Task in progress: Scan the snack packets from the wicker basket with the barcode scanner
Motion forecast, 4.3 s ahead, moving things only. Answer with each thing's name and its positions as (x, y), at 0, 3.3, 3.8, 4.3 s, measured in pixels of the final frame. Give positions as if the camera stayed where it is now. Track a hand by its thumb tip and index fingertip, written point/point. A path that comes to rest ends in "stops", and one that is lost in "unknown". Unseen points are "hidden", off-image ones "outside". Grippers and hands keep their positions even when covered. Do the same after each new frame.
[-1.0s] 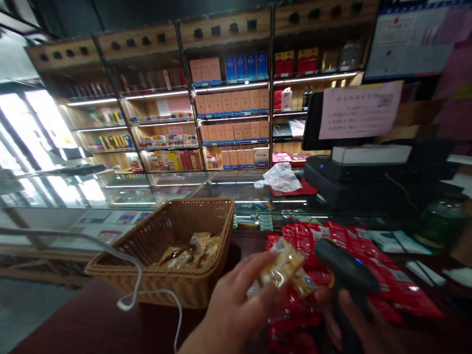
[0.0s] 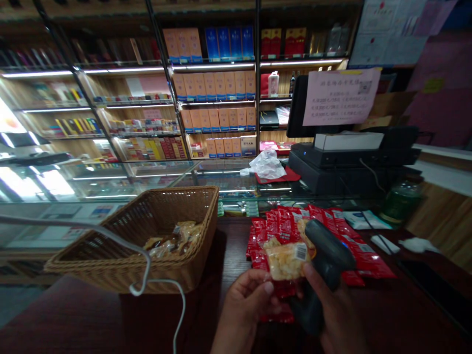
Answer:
clear-wrapped yellow snack packet: (286, 261) (278, 234) stops
clear-wrapped yellow snack packet: hidden (166, 251) (131, 248) (264, 267)
left hand: (273, 284)/(267, 282) (162, 263)/(161, 248) (147, 232)/(143, 236) (236, 260)/(247, 256)

